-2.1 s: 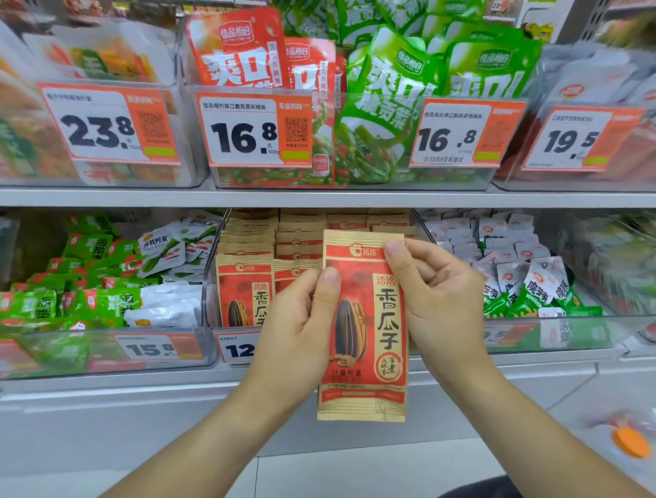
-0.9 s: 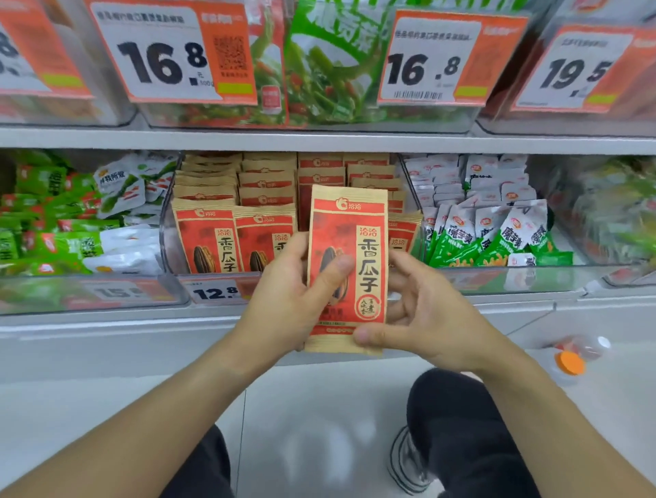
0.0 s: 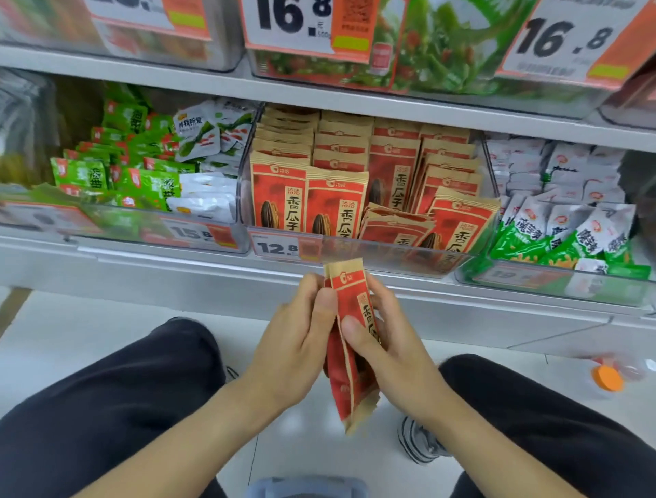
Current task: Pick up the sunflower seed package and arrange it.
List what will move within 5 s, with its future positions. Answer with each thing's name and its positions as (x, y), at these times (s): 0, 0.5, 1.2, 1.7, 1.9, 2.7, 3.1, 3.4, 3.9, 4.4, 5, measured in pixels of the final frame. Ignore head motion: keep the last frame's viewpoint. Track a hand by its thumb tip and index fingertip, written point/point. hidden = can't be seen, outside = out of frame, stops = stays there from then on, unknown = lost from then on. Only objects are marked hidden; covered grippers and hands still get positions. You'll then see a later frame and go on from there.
red and tan sunflower seed packet: (352, 344) (362, 361) (375, 352) (355, 331) (351, 320) (355, 336) (345, 341) (345, 347) (345, 364) (327, 338) (335, 339)
left hand: (336, 284)/(341, 304) (343, 297)/(343, 329) (370, 337)/(361, 357) (351, 336)/(343, 356) (350, 336)/(346, 352) (329, 325)/(338, 346) (328, 314)/(329, 323) (350, 305)/(346, 292) (346, 304)/(365, 329) (314, 287)/(339, 308) (333, 292)/(348, 316)
right hand: (339, 318)/(347, 274) (353, 312)/(328, 311) (360, 336)/(353, 324) (352, 353)/(351, 297) (348, 370)/(341, 299) (350, 341)/(362, 318) (369, 316)/(371, 335) (355, 319)/(358, 334) (360, 317)/(352, 321) (332, 382)/(328, 316) (329, 373)/(330, 320)

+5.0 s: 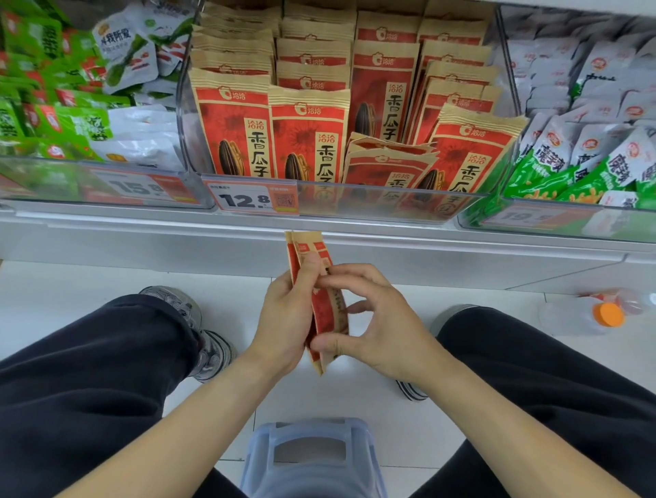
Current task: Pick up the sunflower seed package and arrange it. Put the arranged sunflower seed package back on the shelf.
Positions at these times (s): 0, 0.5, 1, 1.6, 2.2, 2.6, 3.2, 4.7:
red and tan sunflower seed packet: (320, 302) (333, 315) (350, 321) (354, 320) (375, 311) (373, 313) (379, 302) (396, 97)
left hand: (315, 249)/(334, 274) (312, 255)/(327, 281) (354, 275)/(340, 268) (347, 275)/(318, 239) (375, 361)/(352, 258) (366, 366)/(352, 258) (370, 332)/(390, 299) (374, 140)/(356, 86)
right hand: (313, 341)/(313, 281) (351, 277)/(353, 276) (359, 270)/(353, 276) (362, 269)/(357, 279) (364, 273)/(375, 264) (362, 291)/(370, 265) (384, 271)/(399, 234) (401, 91)/(396, 94)

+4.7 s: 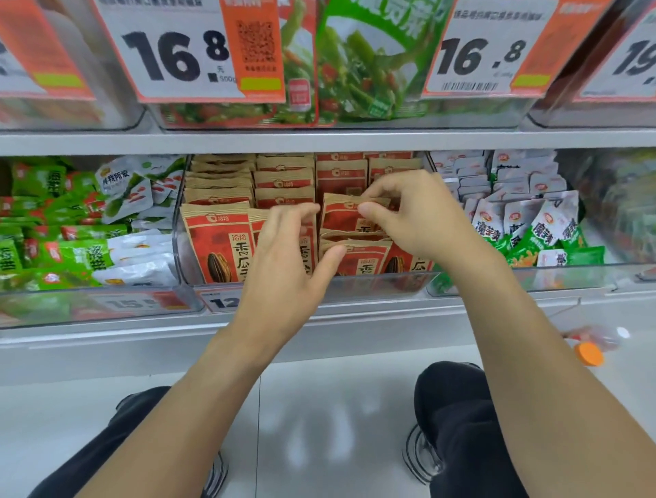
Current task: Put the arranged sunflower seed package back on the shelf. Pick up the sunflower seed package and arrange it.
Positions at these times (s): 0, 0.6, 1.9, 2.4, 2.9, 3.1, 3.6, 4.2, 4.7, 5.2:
red and tan sunflower seed packet: (341, 180) (341, 180) (368, 254) (312, 287) (304, 288) (306, 296) (314, 302) (326, 333) (301, 340) (299, 289)
left hand: (340, 244)/(320, 205) (333, 248)/(331, 226) (331, 222)/(340, 217) (272, 238)/(295, 251) (264, 242)/(285, 265) (265, 247)/(283, 269) (278, 252)/(298, 277) (314, 277)/(312, 314) (283, 273)/(277, 313) (288, 317)/(280, 355)
right hand: (356, 203)/(352, 204) (367, 179)/(373, 177) (399, 167)/(398, 147) (322, 263)/(312, 249) (326, 357)/(308, 265) (337, 370)/(309, 274) (335, 311)/(326, 278) (336, 299)/(329, 269) (301, 358)/(295, 288) (299, 323)/(306, 278)

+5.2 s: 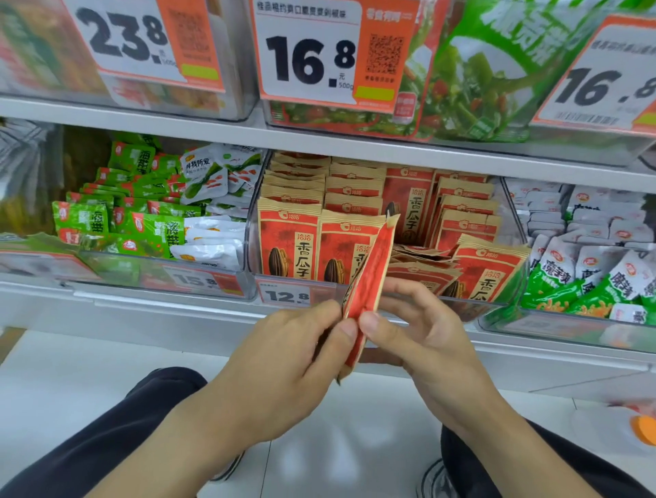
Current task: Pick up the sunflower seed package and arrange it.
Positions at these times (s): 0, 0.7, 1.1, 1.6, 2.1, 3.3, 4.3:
red and tan sunflower seed packet: (366, 296) (356, 284) (346, 279) (338, 288) (326, 325) (309, 323) (362, 263)
left hand: (357, 321)/(341, 357) (336, 325)/(321, 347) (335, 314)/(317, 342) (301, 294)/(304, 324) (339, 289)/(296, 229) (276, 265)/(304, 245) (348, 306)/(359, 266)
right hand: (362, 329)/(368, 286) (334, 362)/(357, 264) (323, 370)/(362, 258) (357, 308)/(350, 288) (326, 363)/(339, 326) (326, 388)/(319, 294) (357, 331)/(374, 259)

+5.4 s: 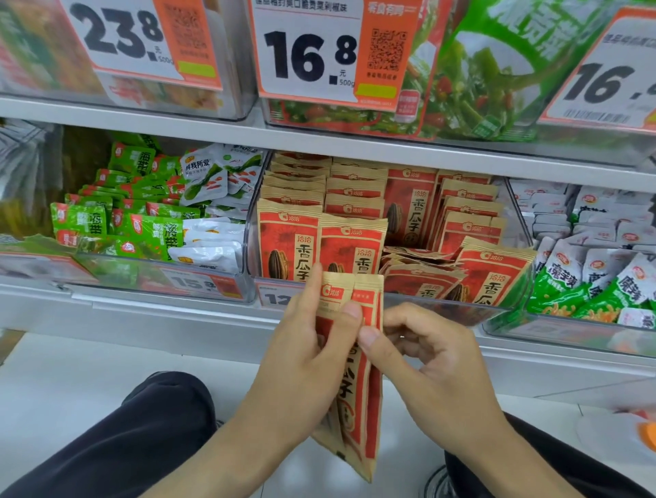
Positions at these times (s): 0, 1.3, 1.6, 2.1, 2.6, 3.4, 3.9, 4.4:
red and tan sunflower seed packet: (351, 372) (378, 322) (383, 323) (384, 326) (388, 330) (368, 344) (447, 282) (491, 220)
left hand: (360, 299)/(323, 246) (386, 382)/(343, 250) (380, 375)/(356, 245) (365, 388)/(365, 259) (376, 400)/(365, 264) (392, 401)/(410, 318) (390, 315)/(374, 269) (407, 283)/(403, 228)
right hand: (365, 329)/(356, 331) (380, 349)/(390, 265) (387, 348)/(394, 265) (385, 343)/(395, 266) (390, 339)/(392, 274) (399, 324)/(395, 293) (438, 308)/(457, 263) (495, 227)/(505, 212)

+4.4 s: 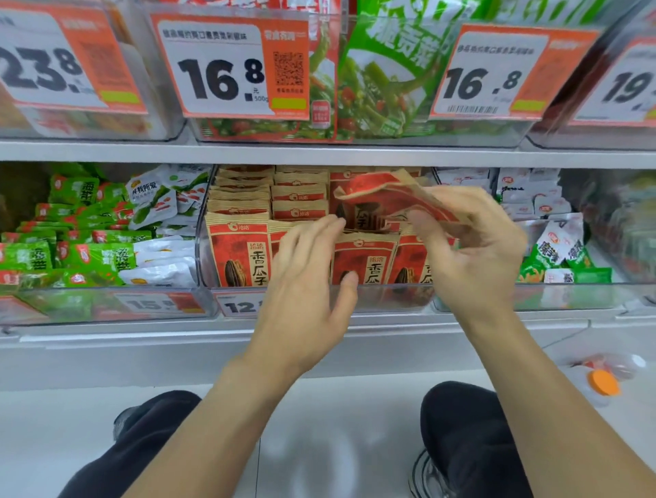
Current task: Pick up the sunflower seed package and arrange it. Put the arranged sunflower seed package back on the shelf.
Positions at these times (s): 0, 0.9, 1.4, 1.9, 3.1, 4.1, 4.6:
red and tan sunflower seed packet: (402, 203) (359, 244) (354, 241) (355, 250) stops
red and tan sunflower seed packet: (346, 177) (346, 177) (346, 177) (346, 177) (339, 253) (304, 326) (299, 339)
left hand: (351, 271)/(341, 222) (355, 273)/(353, 246) (353, 244)/(340, 206) (351, 241)/(340, 214) (285, 220)/(302, 245) (306, 354)/(300, 323) (259, 316)/(285, 330)
right hand: (415, 211)/(420, 197) (374, 215)/(378, 212) (356, 221)/(369, 217) (362, 187)/(373, 164) (360, 178)/(328, 195) (327, 387)/(325, 337) (323, 414)/(316, 347)

